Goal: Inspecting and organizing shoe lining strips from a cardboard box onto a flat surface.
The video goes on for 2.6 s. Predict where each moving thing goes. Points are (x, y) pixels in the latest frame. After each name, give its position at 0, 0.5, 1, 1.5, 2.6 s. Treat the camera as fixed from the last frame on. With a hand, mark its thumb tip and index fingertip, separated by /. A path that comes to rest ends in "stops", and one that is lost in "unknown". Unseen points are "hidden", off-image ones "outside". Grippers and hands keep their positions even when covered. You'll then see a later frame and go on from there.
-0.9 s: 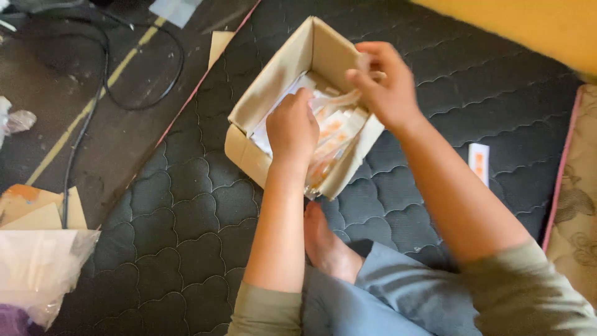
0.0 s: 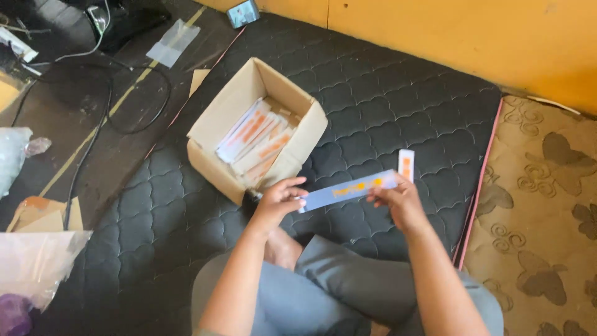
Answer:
translucent white lining strip with orange print: (349, 190) (351, 185) (352, 191) (361, 201) (364, 197)
left hand: (305, 206)/(304, 180) (304, 183)/(299, 168) (305, 186)/(302, 176) (321, 194)/(316, 182) (317, 189)/(314, 182)
right hand: (374, 191)/(377, 183) (382, 189)/(373, 180) (349, 196)/(342, 179) (335, 200)/(330, 185) (346, 194)/(339, 184)

